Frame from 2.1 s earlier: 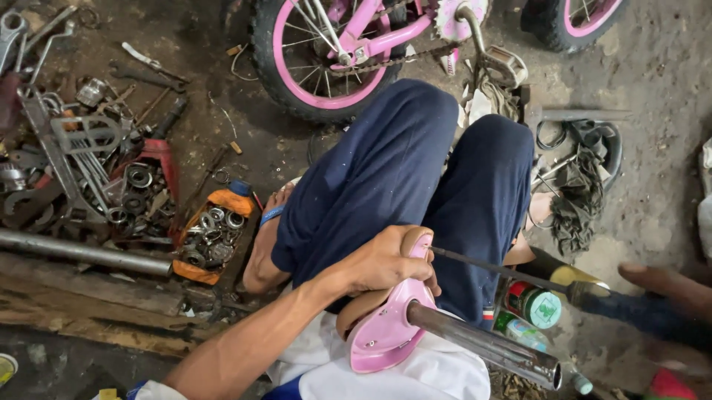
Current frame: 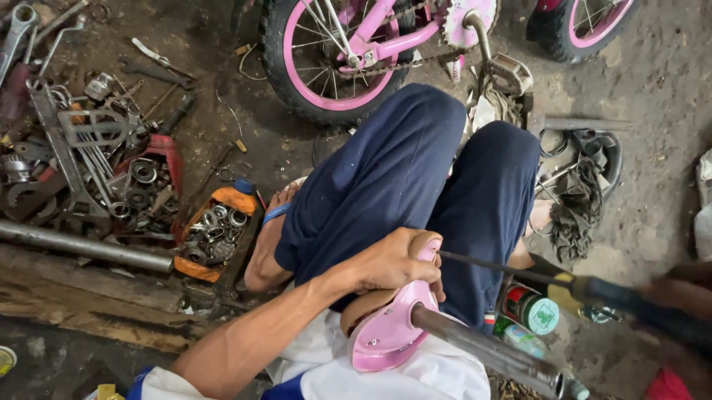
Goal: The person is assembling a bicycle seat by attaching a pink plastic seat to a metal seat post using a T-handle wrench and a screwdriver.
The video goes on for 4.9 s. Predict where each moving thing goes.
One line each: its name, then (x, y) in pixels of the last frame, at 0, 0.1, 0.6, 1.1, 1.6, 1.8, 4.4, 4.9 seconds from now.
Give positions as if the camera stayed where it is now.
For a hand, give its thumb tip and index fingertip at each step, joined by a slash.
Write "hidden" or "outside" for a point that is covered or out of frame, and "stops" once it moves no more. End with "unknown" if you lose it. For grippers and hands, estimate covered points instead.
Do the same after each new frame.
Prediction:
long screwdriver with dark handle: (573, 287) (572, 287) (569, 302) (574, 286) (573, 286) (569, 289) stops
right hand: (647, 334)/(645, 292) (644, 326)/(645, 260) (654, 337)/(645, 244) (646, 339)/(660, 285) (657, 334)/(643, 239) (640, 281)/(640, 316) (643, 349)/(633, 287) (636, 323)/(646, 253)

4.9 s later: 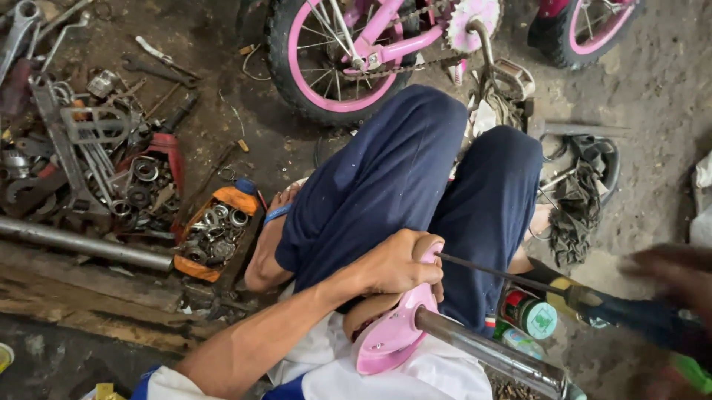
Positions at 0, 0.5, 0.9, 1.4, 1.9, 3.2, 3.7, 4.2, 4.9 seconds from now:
pink bicycle seat with metal post: (419, 318) (423, 319) (425, 317) (424, 318) (425, 316) (423, 323) (426, 327) (466, 302) (504, 254)
long screwdriver with dark handle: (570, 294) (573, 313) (574, 306) (565, 305) (546, 306) (603, 323) (572, 336) (697, 300) (678, 247)
left hand: (435, 280)/(426, 267) (436, 278)/(427, 264) (436, 277)/(431, 265) (435, 278)/(433, 268) (434, 277)/(433, 268) (439, 239)/(453, 252) (445, 238)/(455, 257) (453, 213)/(465, 216) (478, 279)/(470, 205)
right hand: (635, 325)/(646, 256) (630, 330)/(600, 313) (633, 354)/(595, 304) (590, 380)/(575, 291) (585, 345)/(555, 305) (588, 357)/(570, 368) (577, 381)/(549, 382) (669, 357)/(626, 314) (672, 254)/(645, 246)

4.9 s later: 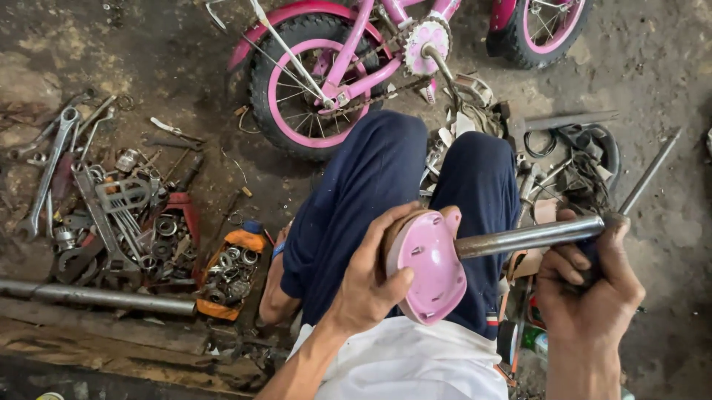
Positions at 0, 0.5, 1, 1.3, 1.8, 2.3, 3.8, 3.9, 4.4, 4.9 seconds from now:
pink bicycle seat with metal post: (454, 249) (453, 234) (446, 215) (443, 215) (431, 220) (423, 234) (412, 315) (414, 315) stops
long screwdriver with dark handle: (619, 218) (545, 269) (507, 250) (489, 272) (501, 277) (505, 279) (524, 352) (520, 354) (515, 353) (514, 348)
left hand: (415, 271)/(409, 210) (400, 255)/(393, 196) (396, 253)/(374, 190) (408, 242)/(377, 193) (410, 252)/(378, 217) (407, 262)/(383, 223) (388, 289)/(395, 261) (390, 287)/(397, 261) stops
right hand: (615, 225)/(591, 222) (533, 258)/(524, 255) (463, 261)/(469, 264) (466, 267)/(471, 263) (469, 266)/(470, 263) (487, 267)/(483, 264) (551, 373)/(541, 346) (544, 375)/(535, 352) (539, 379)/(532, 347) (534, 372)/(529, 341)

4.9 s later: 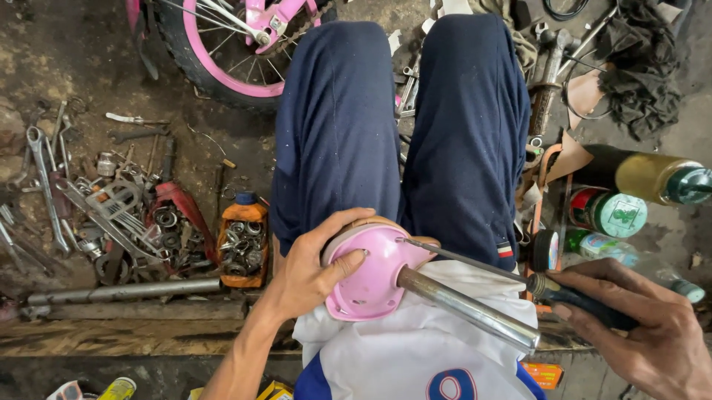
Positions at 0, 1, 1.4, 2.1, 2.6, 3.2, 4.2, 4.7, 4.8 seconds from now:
long screwdriver with dark handle: (534, 283) (535, 286) (528, 283) (528, 281) (530, 283) (526, 279) (542, 273) (538, 268) (537, 276)
left hand: (365, 254)/(372, 214) (397, 241)/(392, 229) (397, 237)/(391, 229) (399, 237)/(392, 226) (392, 241)/(394, 225) (367, 240)/(374, 218) (374, 249)/(374, 219) stops
right hand: (560, 309)/(553, 272) (568, 308)/(553, 273) (568, 305)/(547, 270) (561, 302)/(546, 268) (575, 314)/(547, 276) (600, 330)/(575, 288) (606, 297)/(598, 268) (611, 301)/(598, 254) (620, 301)/(586, 244)

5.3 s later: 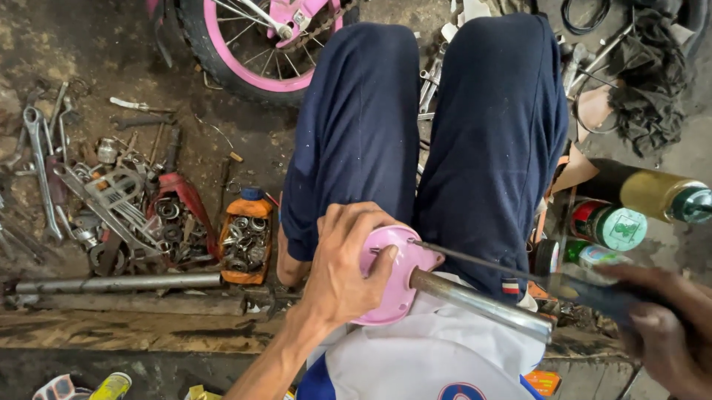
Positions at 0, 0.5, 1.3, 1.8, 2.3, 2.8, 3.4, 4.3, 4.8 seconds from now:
pink bicycle seat with metal post: (414, 279) (412, 277) (413, 276) (410, 276) (413, 278) (413, 275) (429, 282) (437, 277) (435, 273)
long screwdriver with dark handle: (551, 283) (548, 279) (549, 279) (544, 263) (550, 276) (539, 263) (566, 286) (554, 295) (556, 281)
left hand: (389, 248)/(399, 229) (390, 245)/(396, 227) (386, 247)/(392, 227) (384, 249)/(394, 227) (388, 249)/(391, 227) (388, 249)/(393, 228) (398, 251)/(396, 230) (425, 237)/(427, 221) (427, 241)/(423, 216)
right hand: (635, 302)/(608, 263) (624, 310)/(610, 262) (624, 307)/(599, 257) (615, 297)/(607, 249) (608, 324)/(611, 262) (617, 302)/(612, 240) (626, 317)/(604, 255) (612, 338)/(601, 282) (576, 323)/(594, 275)

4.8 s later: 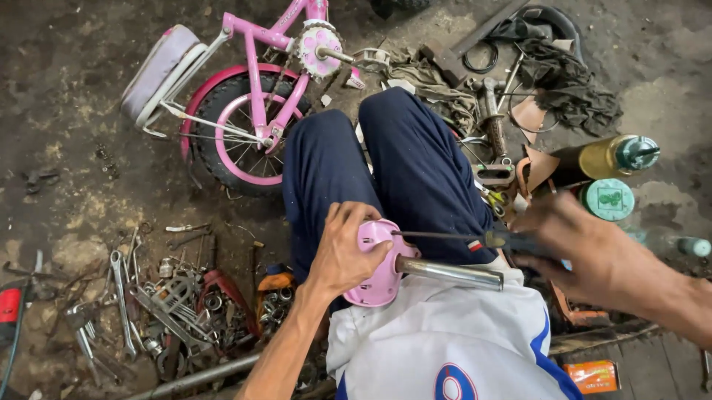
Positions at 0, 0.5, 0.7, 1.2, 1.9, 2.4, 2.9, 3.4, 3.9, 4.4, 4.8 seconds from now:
long screwdriver with dark handle: (489, 238) (488, 242) (481, 241) (480, 238) (491, 234) (482, 275) (390, 317) (379, 322) (385, 315) (392, 301) (387, 316)
left hand: (384, 242)/(373, 223) (384, 241)/(372, 224) (379, 241)/(368, 224) (378, 242)/(367, 225) (381, 245)/(374, 226) (368, 234)/(362, 213) (358, 231)/(356, 218) (355, 224)/(358, 216) (357, 224)/(359, 215) (354, 222)/(357, 215) (347, 266)/(327, 244)
right hand: (521, 266)/(512, 222) (514, 265)/(496, 221) (501, 256)/(486, 243) (504, 244)/(480, 230) (494, 232)/(512, 254) (488, 296)/(480, 287) (405, 312)/(380, 296) (403, 314)/(368, 300) (411, 315)/(383, 297) (402, 304)/(388, 288) (407, 313)/(385, 291)

